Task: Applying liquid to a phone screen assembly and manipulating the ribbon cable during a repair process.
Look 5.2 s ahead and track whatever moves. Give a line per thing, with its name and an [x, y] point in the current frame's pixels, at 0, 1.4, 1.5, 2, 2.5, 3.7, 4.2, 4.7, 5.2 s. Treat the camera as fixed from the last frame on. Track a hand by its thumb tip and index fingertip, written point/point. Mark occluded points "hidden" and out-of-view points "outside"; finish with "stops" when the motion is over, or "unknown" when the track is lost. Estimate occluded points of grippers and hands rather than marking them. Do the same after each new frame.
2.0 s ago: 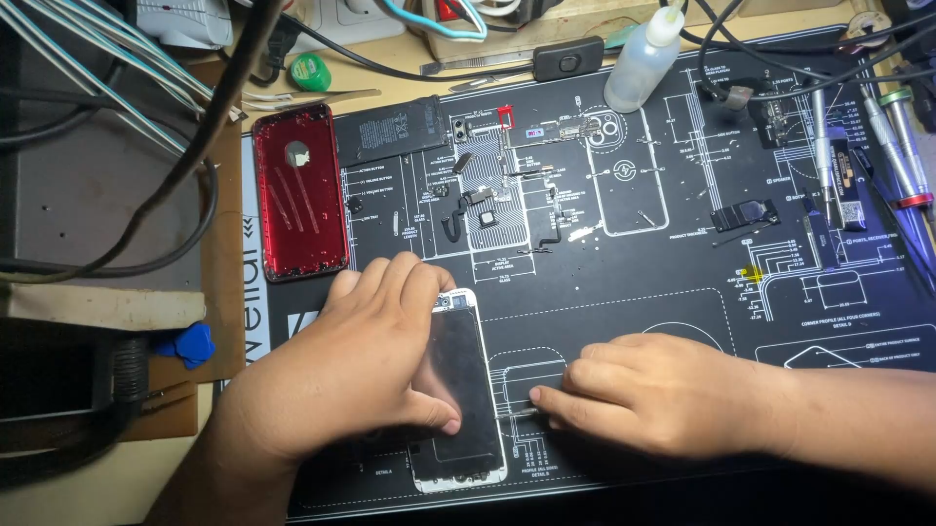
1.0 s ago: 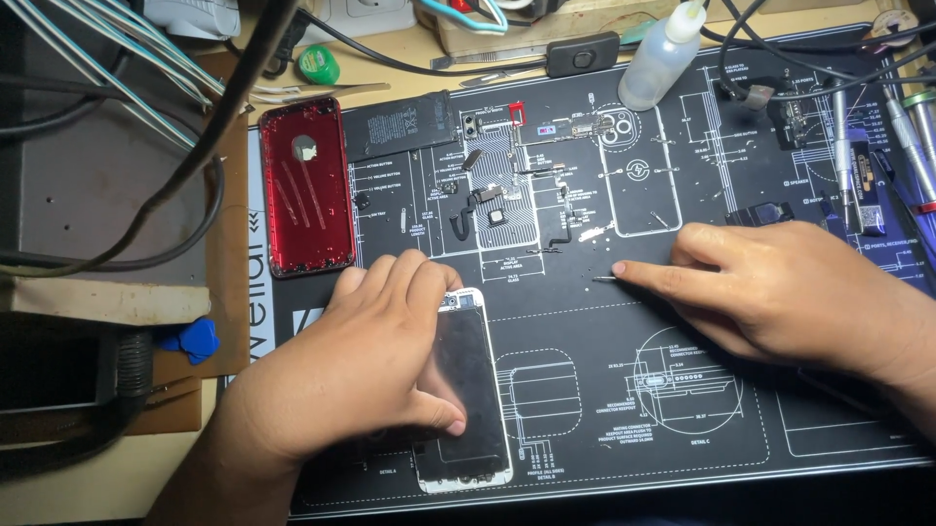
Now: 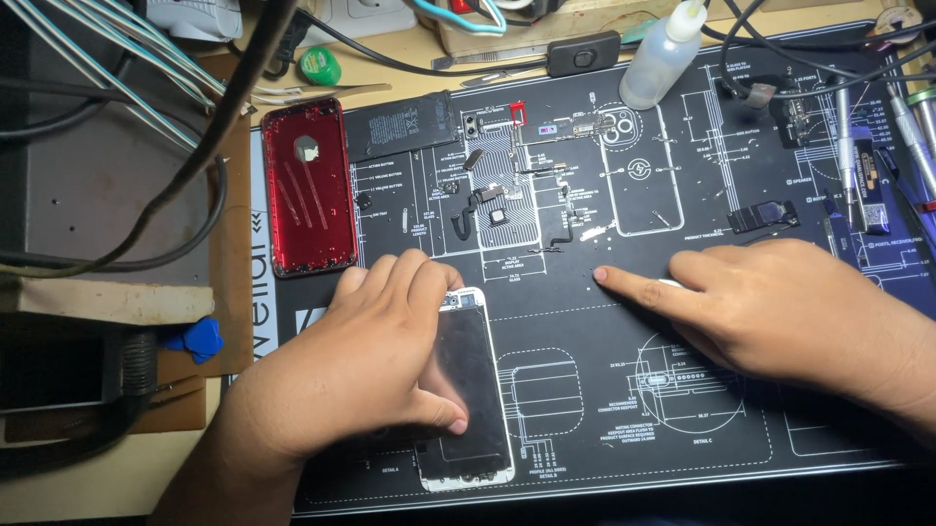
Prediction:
left hand: [464, 437]/[458, 300] [454, 432]/[436, 309] [452, 433]/[435, 305] [452, 434]/[436, 309] [453, 435]/[435, 305] [453, 435]/[436, 307] stops
right hand: [694, 309]/[607, 273] [589, 433]/[536, 414] [591, 433]/[538, 414] [585, 429]/[533, 412] [587, 430]/[533, 411] [587, 427]/[532, 412] [585, 430]/[531, 419] [576, 436]/[531, 423] [590, 433]/[534, 421]

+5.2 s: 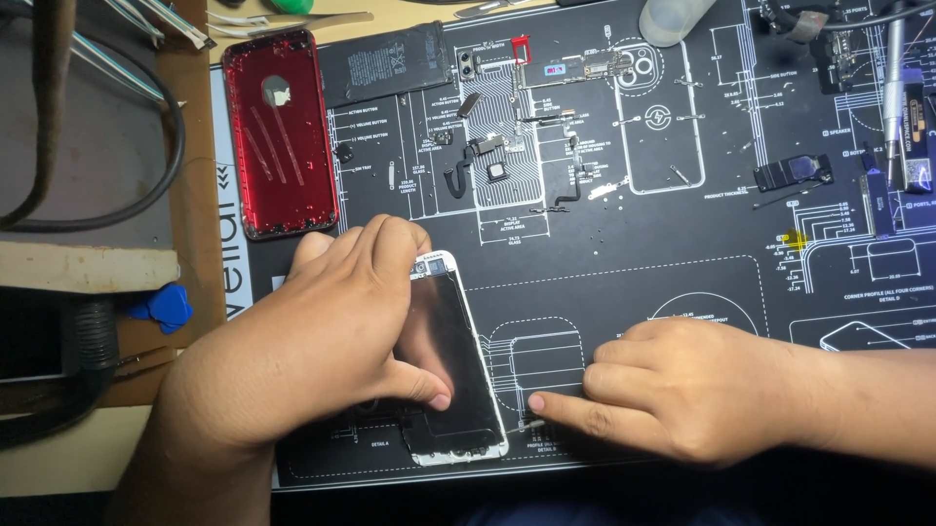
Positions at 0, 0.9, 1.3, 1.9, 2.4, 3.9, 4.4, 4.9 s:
silver screwdriver with blue cap: [532, 424] [531, 421] [525, 422] [527, 418] [527, 420] [530, 412] [538, 402] [631, 242]
right hand: [595, 410]/[534, 397] [589, 408]/[532, 394] [587, 409]/[533, 400] [571, 423]/[537, 397] [574, 413]/[539, 400] [561, 432]/[536, 395] [596, 408]/[552, 386] [706, 260]/[648, 227]

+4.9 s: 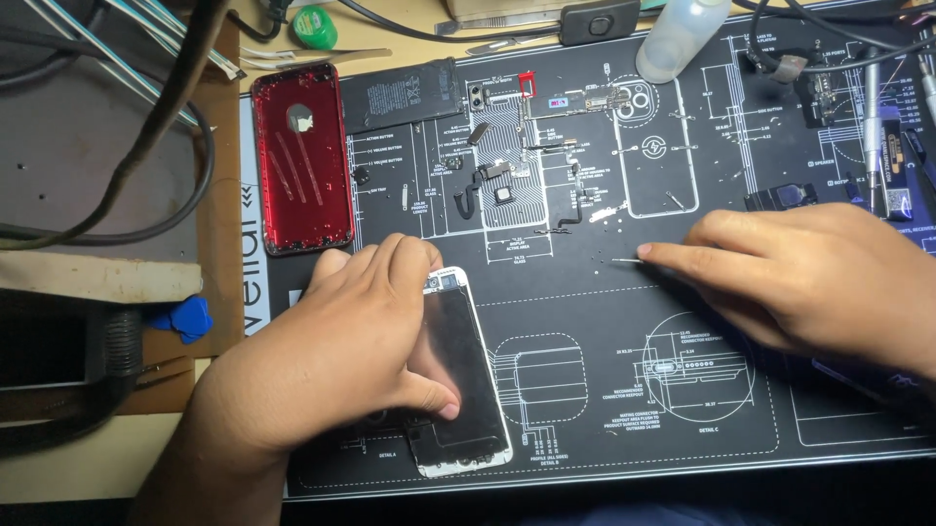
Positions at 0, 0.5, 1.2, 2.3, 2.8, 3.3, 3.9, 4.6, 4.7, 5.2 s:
white-framed phone screen assembly: [458, 373] [458, 371] [460, 371] [461, 371] [457, 371] [463, 371] [465, 368] [519, 344] [514, 343] [506, 331]
silver metal screen backplate: [458, 370] [458, 368] [460, 368] [461, 368] [457, 368] [463, 368] [465, 365] [519, 344] [514, 343] [506, 331]
silver screwdriver with blue cap: [630, 262] [617, 262] [645, 271] [930, 195] outside stops
left hand: [447, 414]/[430, 295] [447, 416]/[431, 290] [454, 417]/[436, 290] [458, 412]/[441, 283] [453, 413]/[438, 284] [458, 407]/[451, 294] [457, 400]/[456, 293] [506, 322]/[493, 263] [496, 318]/[491, 260] [486, 303]/[485, 282]
right hand: [701, 279]/[646, 247] [710, 286]/[633, 256] [712, 303]/[656, 253] outside/[916, 214] outside outside [926, 214]/[905, 230] [566, 410]/[527, 383] [560, 388]/[523, 378] [560, 373]/[529, 370]

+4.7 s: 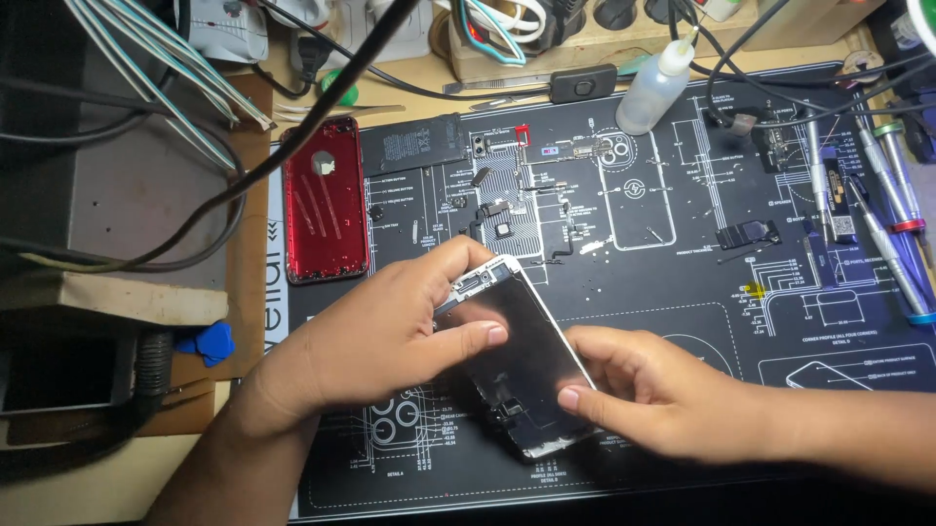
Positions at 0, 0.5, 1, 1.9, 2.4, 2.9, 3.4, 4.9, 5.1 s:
white-framed phone screen assembly: [516, 358] [509, 348] [520, 340] [571, 326] [572, 302] [571, 305] [565, 310] [594, 371] [593, 374]
silver metal screen backplate: [516, 358] [507, 350] [518, 344] [568, 330] [569, 307] [568, 310] [567, 312] [405, 361] [419, 352]
left hand: [501, 335]/[496, 285] [492, 322]/[490, 305] [471, 340]/[476, 276] [529, 381]/[543, 337] [529, 348]/[539, 261] [530, 355]/[536, 278] [527, 324]/[518, 308] [388, 389]/[417, 267] [404, 377]/[410, 279]
right hand: [558, 397]/[525, 391] [558, 387]/[530, 386] [583, 387]/[558, 321] [637, 341]/[614, 268] [631, 312]/[613, 235] [628, 324]/[610, 232] [649, 323]/[596, 254] [695, 291]/[625, 285] [688, 292]/[616, 291]

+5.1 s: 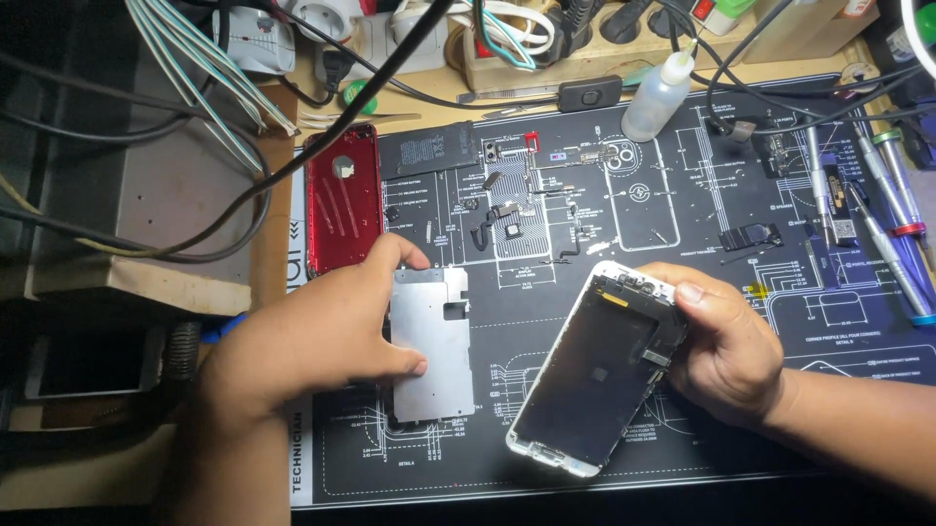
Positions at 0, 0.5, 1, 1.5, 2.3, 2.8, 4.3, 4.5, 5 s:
white-framed phone screen assembly: [598, 370] [584, 372] [593, 371] [594, 372] [591, 380] [594, 384] [594, 396] [592, 402] [591, 404]
silver metal screen backplate: [431, 343] [433, 347] [412, 282] stops
left hand: [416, 369]/[423, 277] [423, 367]/[401, 300] [527, 291]/[529, 273] [558, 314]/[548, 305] [553, 305]/[557, 301] [558, 310]/[559, 304] [570, 331]/[572, 329] [570, 336]/[573, 334] [573, 338]/[578, 336]
right hand: [689, 290]/[620, 289] [645, 294]/[590, 295] [615, 308]/[599, 322] [596, 312]/[611, 336] [594, 314]/[607, 337] [602, 310]/[583, 322] [582, 321]/[594, 330] [583, 327]/[596, 338] [586, 330]/[593, 340]

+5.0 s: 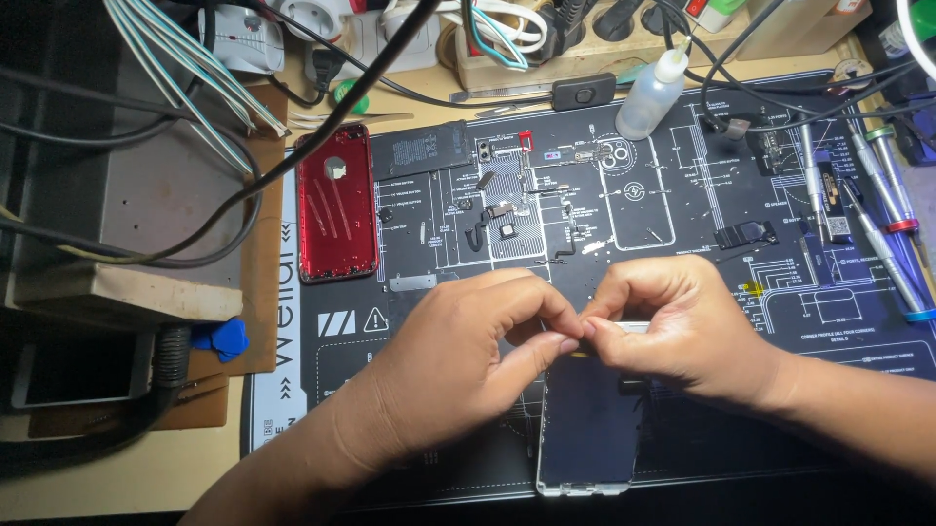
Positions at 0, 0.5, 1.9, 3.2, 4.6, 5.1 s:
white-framed phone screen assembly: [589, 406] [588, 403] [586, 396] [568, 372] stops
small black and gold phone component: [834, 200] [834, 200] [834, 200] [834, 200] [843, 181] [824, 196]
left hand: [571, 341]/[576, 339] [567, 331]/[565, 326] [567, 328]/[568, 314] [532, 299]/[544, 293] [533, 301]/[547, 293] [538, 300]/[552, 292]
right hand: [584, 331]/[591, 341] [578, 323]/[589, 330] [601, 323]/[597, 310] [838, 227]/[895, 223] [828, 225]/[871, 200] [823, 264]/[842, 254]

